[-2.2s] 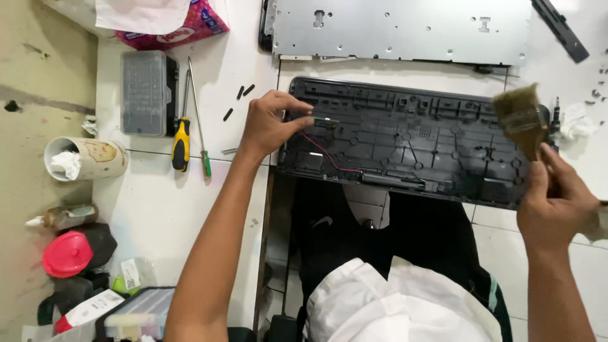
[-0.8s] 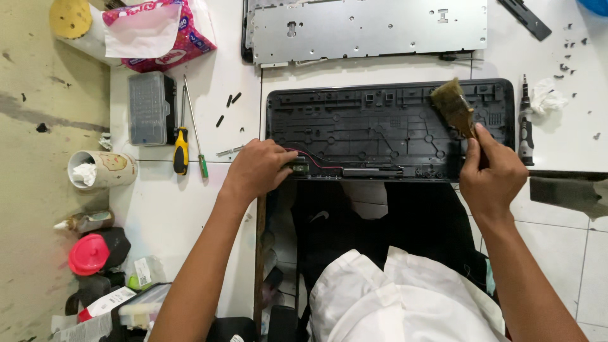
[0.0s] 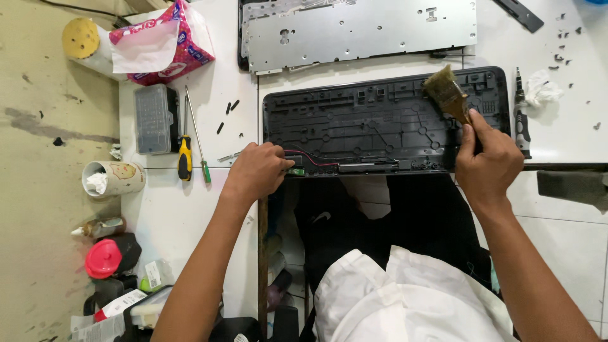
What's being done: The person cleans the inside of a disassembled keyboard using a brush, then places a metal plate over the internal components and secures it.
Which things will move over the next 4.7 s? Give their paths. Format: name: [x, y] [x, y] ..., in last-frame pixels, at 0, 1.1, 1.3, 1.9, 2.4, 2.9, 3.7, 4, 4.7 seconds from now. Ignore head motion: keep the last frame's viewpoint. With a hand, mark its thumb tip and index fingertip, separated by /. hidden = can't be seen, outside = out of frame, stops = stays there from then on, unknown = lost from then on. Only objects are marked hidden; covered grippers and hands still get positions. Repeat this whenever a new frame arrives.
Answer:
small green circuit board: [295, 172] [293, 173] [294, 173] [294, 173] [280, 154] [286, 144] [277, 160] [276, 163] [283, 166]
left hand: [281, 168]/[293, 166] [283, 177]/[287, 167] [285, 177]/[289, 167] [282, 171]/[290, 168] [272, 152]/[279, 149] [277, 143]/[283, 141] [267, 158]/[273, 157] [267, 160]/[273, 159] [274, 163]/[280, 162]

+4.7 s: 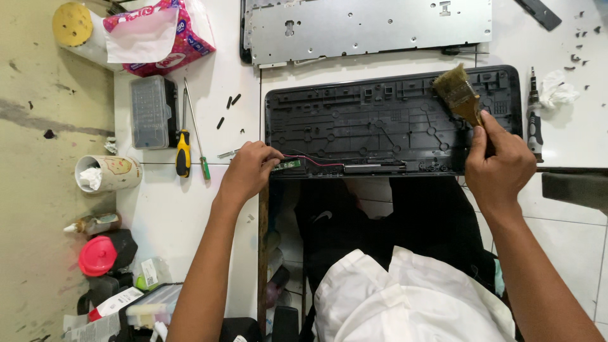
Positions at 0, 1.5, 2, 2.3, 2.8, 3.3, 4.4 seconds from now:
wooden-handled paint brush: [465, 105] [555, 92] [554, 92] [558, 92] [558, 95] [561, 100] [565, 96]
left hand: [276, 161]/[283, 160] [258, 133]/[262, 128] [259, 138]/[262, 133] [257, 139]/[259, 135] [257, 140]/[259, 134] [258, 139]/[262, 137] [261, 137]/[264, 132]
right hand: [480, 129]/[484, 112] [568, 119]/[570, 104] [572, 118]/[570, 105] [573, 120]/[577, 107] [574, 124]/[576, 111] [575, 129]/[577, 116] [576, 123]/[569, 111]

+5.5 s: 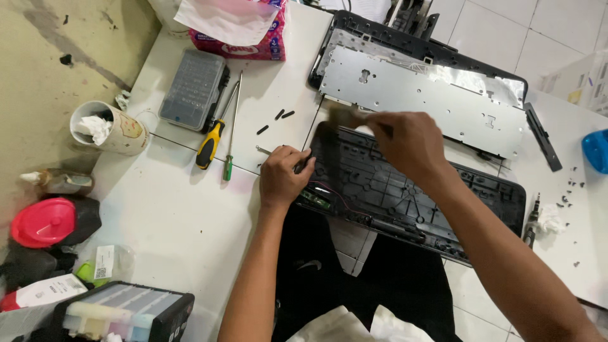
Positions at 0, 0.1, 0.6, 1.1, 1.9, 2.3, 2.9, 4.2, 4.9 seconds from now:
wooden-handled paint brush: [366, 120] [347, 137] [391, 143] [375, 131] [466, 151] [547, 207] outside [553, 246] [567, 214]
right hand: [373, 121]/[366, 115] [359, 135]/[355, 128] [409, 143]/[406, 140] [386, 133]/[383, 130] [477, 162]/[475, 154] [565, 209]/[560, 204] outside [573, 240]/[564, 235] [588, 215]/[577, 210]

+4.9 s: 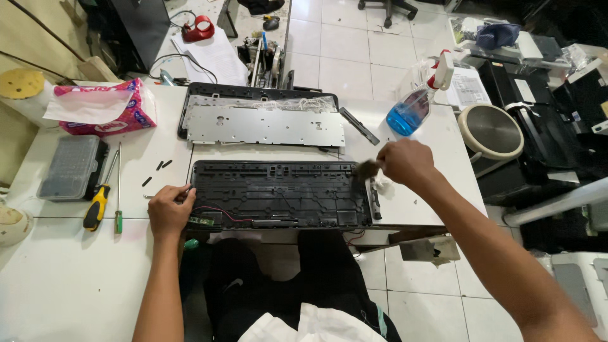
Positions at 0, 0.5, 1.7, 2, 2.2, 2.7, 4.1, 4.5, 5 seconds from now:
wooden-handled paint brush: [373, 167] [374, 163] [323, 209] [263, 195] [262, 189] [405, 165] [449, 192] stops
left hand: [194, 189]/[189, 188] [194, 190]/[190, 187] [192, 191]/[187, 187] [190, 190]/[186, 186] [190, 190]/[185, 187] [188, 192]/[187, 187] [193, 150]/[187, 145] [190, 140]/[184, 139] [177, 132]/[180, 134]
right hand: [381, 162]/[378, 162] [381, 161]/[379, 162] [335, 207]/[338, 208] [271, 190]/[271, 191] [268, 187]/[269, 186] [422, 176]/[421, 178] [350, 143]/[357, 136] [338, 140]/[346, 139] [342, 126]/[348, 127]

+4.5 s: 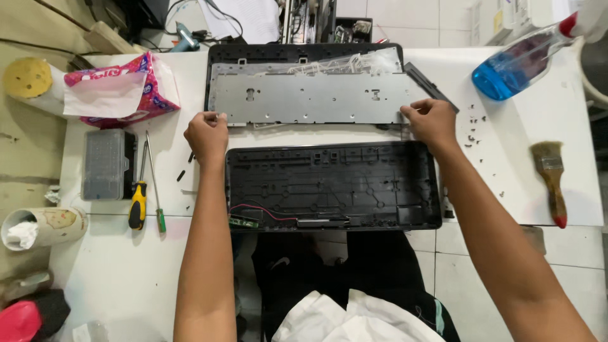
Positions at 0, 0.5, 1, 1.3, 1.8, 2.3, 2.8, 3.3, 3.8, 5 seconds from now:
small green circuit board: [243, 222] [243, 222] [243, 222] [243, 222] [243, 222] [248, 223] [244, 221] [241, 219] [243, 215] [235, 204]
silver metal plate: [312, 99] [315, 92] [323, 123] [344, 175] [365, 166] [368, 162] [367, 165] [367, 168] [365, 173] [347, 191]
left hand: [222, 117]/[215, 117] [205, 112]/[209, 114] [210, 132]/[207, 126] [240, 192]/[225, 181] [232, 201]/[236, 184] [241, 226]/[243, 203] [236, 224]/[239, 210] [236, 225]/[240, 209] [236, 220]/[241, 206] [230, 211]/[231, 203]
right hand: [401, 107]/[412, 104] [413, 97]/[422, 99] [437, 127]/[446, 130] [448, 156]/[450, 146] [472, 164]/[468, 156] [471, 161]/[467, 156] [468, 165]/[466, 154] [468, 166]/[466, 159] [466, 172]/[464, 164] [441, 178]/[437, 168]

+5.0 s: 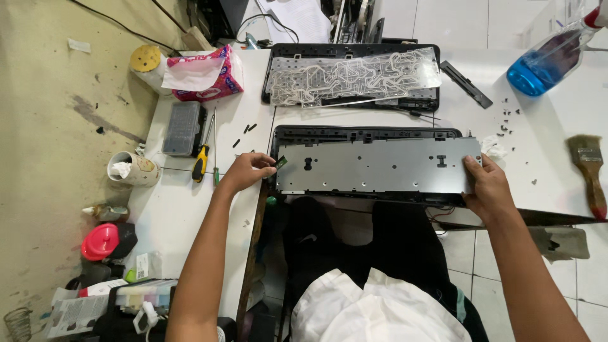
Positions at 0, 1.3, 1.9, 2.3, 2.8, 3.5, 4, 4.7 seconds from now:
small green circuit board: [279, 163] [270, 166] [269, 171] [267, 168] [267, 169] [268, 164] [268, 165] [273, 170]
silver metal plate: [376, 166] [368, 173] [365, 174] [368, 172] [367, 172] [361, 171] stops
left hand: [275, 170]/[275, 166] [275, 178]/[273, 164] [278, 179]/[274, 168] [278, 174]/[272, 165] [276, 173]/[270, 166] [277, 165]/[274, 153] stops
right hand: [466, 156]/[463, 150] [434, 174]/[469, 161] [436, 176]/[467, 159] [462, 159]/[466, 162] [455, 163]/[461, 163] [437, 168]/[454, 160] [432, 163]/[448, 154] [432, 166]/[449, 151]

